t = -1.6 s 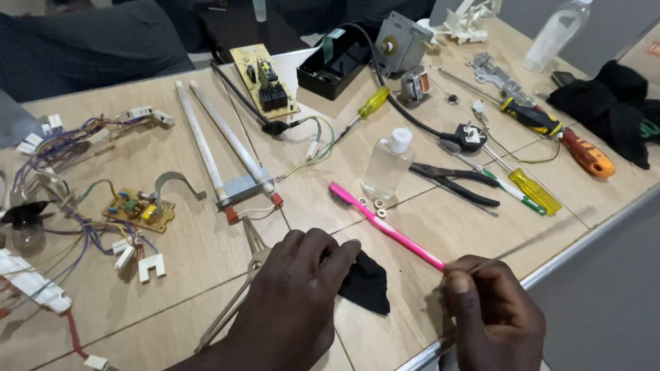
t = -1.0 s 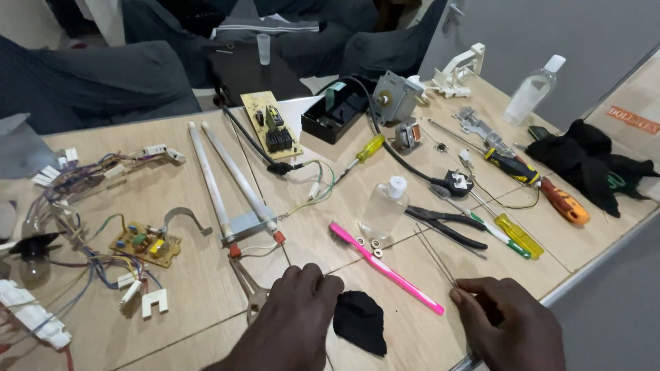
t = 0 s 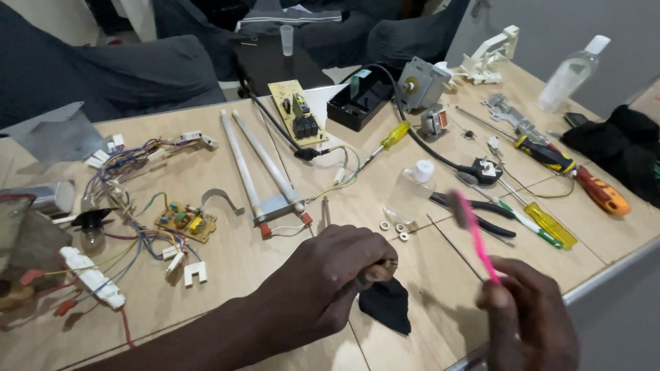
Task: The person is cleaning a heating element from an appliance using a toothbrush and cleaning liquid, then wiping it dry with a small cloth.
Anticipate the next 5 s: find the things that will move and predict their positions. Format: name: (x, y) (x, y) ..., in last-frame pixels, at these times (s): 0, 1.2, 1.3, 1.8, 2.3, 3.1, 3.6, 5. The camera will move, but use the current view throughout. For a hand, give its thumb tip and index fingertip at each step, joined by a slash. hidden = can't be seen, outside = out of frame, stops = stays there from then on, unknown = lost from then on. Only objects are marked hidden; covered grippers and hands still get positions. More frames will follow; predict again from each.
pink toothbrush: (482, 250) (532, 295) (523, 296) (444, 289) (451, 286) (524, 293) (447, 293) (480, 294)
three-armed brown bracket: (356, 263) (373, 283) (375, 306) (384, 327) (386, 339) (367, 350) (360, 350) (359, 342)
left hand: (373, 264)/(383, 281) (377, 250)/(407, 269) (379, 247)/(415, 265) (390, 301)/(433, 287) (405, 273)/(433, 267) (399, 258)/(435, 270) (394, 267)/(425, 283) (396, 259)/(430, 258)
right hand: (496, 285)/(491, 265) (541, 299)/(545, 294) (536, 296)/(537, 296) (468, 286)/(463, 277) (472, 289)/(467, 283) (543, 300)/(543, 297) (474, 335)/(461, 294) (496, 295)/(502, 296)

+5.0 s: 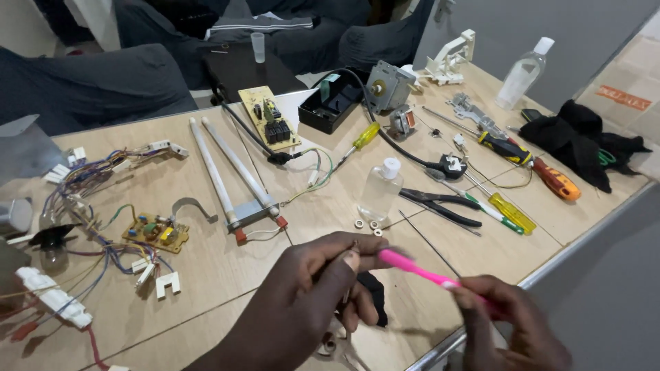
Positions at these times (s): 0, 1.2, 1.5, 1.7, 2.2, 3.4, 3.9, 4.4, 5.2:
pink toothbrush: (443, 281) (517, 282) (462, 281) (432, 286) (429, 182) (453, 330) (452, 331) (434, 328) (436, 321)
three-armed brown bracket: (331, 337) (335, 370) (340, 365) (343, 362) (350, 355) hidden hidden outside outside
small clear bottle with white cap: (381, 192) (381, 192) (381, 192) (381, 192) (381, 192) (435, 271) (433, 273) (420, 278) (421, 269)
left hand: (362, 254)/(396, 251) (370, 296)/(390, 324) (378, 325)/(392, 365) (380, 332)/outside (375, 316)/(387, 350) (376, 333)/outside (377, 333)/outside (387, 352)/outside (366, 330)/(373, 361)
right hand: (459, 281)/(465, 282) (536, 289)/(531, 288) (473, 294)/(475, 287) (440, 298)/(443, 288) (380, 219)/(415, 184) (431, 291)/(436, 256) (433, 295)/(433, 260) (446, 298)/(428, 261) (430, 289)/(420, 254)

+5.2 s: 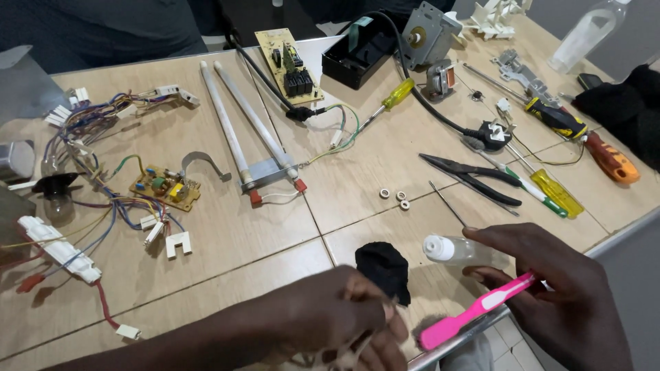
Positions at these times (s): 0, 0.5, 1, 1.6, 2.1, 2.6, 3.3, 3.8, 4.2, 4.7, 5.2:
pink toothbrush: (477, 310) (399, 243) (357, 218) (462, 260) (455, 286) (495, 288) (440, 292) (433, 303) (442, 275) (421, 273) (427, 271)
three-armed brown bracket: (340, 357) hidden hidden (335, 362) (358, 348) (360, 327) (356, 352) (366, 338) (376, 325) (372, 314) (372, 320)
small clear bottle with white cap: (466, 253) (403, 186) (368, 183) (379, 186) stops
left hand: (396, 311)/(403, 344) (391, 316)/(395, 349) (400, 311)/(399, 324) (400, 312)/(396, 354) (404, 299)/(405, 341) (398, 277)/(417, 286) (400, 279)/(421, 282) (402, 286)/(426, 297) (403, 280)/(416, 285) (401, 268)/(416, 280) (403, 269)/(413, 294)
right hand: (472, 275)/(467, 236) (391, 213)/(409, 179) (363, 206)/(375, 181) (495, 273)/(477, 260) (491, 298)/(472, 290) (511, 306)/(505, 292) (468, 345)/(453, 293) (452, 338)/(449, 302) (466, 306)/(450, 281) (440, 292)/(440, 272) (446, 292)/(448, 272)

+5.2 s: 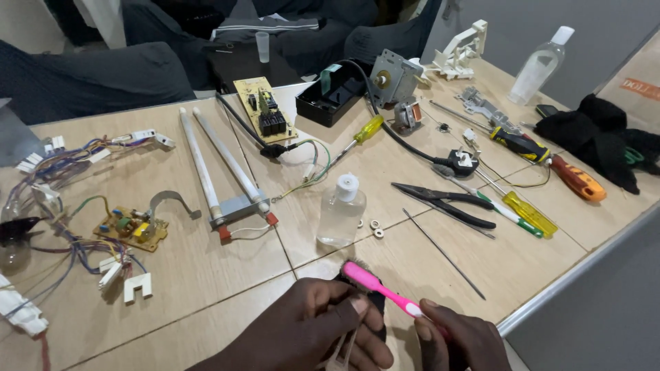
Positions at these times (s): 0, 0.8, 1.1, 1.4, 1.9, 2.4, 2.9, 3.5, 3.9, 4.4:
pink toothbrush: (402, 302) (402, 298) (401, 305) (401, 305) (399, 305) (464, 327) (462, 326) (406, 314) (492, 329) (473, 295)
three-armed brown bracket: (337, 361) (329, 361) (329, 366) (331, 367) (330, 367) outside outside outside stops
left hand: (368, 299)/(382, 327) (367, 305)/(367, 325) (370, 305)/(376, 330) (373, 309)/(378, 333) (372, 307)/(373, 331) (371, 315)/(367, 340) (372, 312)/(370, 342) (377, 310)/(375, 340) stops
right hand: (423, 324)/(425, 302) (426, 320)/(425, 303) (423, 326)/(424, 308) (422, 327)/(425, 311) (419, 327)/(421, 310) (486, 348)/(486, 328) (493, 360)/(483, 335) (437, 337)/(421, 313) (516, 360)/(514, 343) (492, 317)/(488, 306)

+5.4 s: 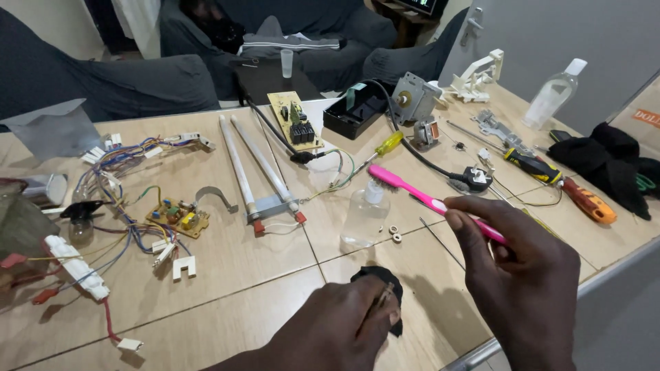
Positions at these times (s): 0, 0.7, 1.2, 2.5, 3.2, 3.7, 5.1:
pink toothbrush: (433, 203) (438, 208) (437, 208) (441, 266) (432, 267) stops
three-armed brown bracket: (379, 304) (313, 306) (319, 332) (319, 332) (319, 332) (319, 332) (325, 329)
small clear bottle with white cap: (365, 216) (365, 216) (362, 221) (339, 260) (336, 276) (338, 282) (348, 216)
left hand: (399, 308)/(376, 324) (385, 310)/(369, 298) (381, 240)/(357, 216) (321, 283)/(359, 260) (327, 251)/(363, 276) (340, 254)/(360, 277) outside/(302, 313)
right hand: (452, 214)/(450, 206) (460, 225)/(452, 213) (455, 221)/(450, 211) (464, 282)/(460, 270) (449, 280)/(449, 270) (451, 281)/(451, 271) (457, 287)/(451, 271)

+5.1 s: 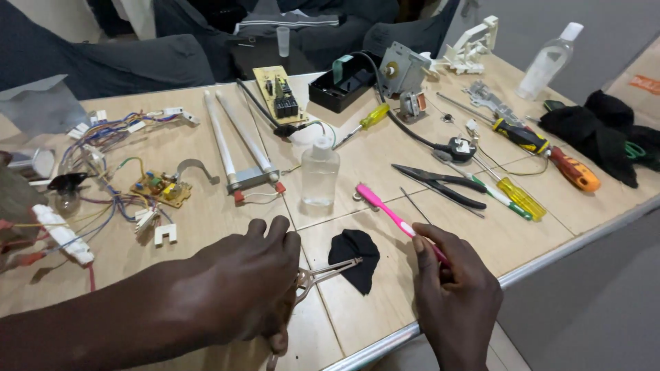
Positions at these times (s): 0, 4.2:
pink toothbrush: (402, 224) (434, 329)
three-armed brown bracket: (296, 282) (345, 260)
left hand: (274, 336)/(276, 269) (357, 306)/(335, 261)
right hand: (421, 242)/(417, 228) (553, 353)/(549, 340)

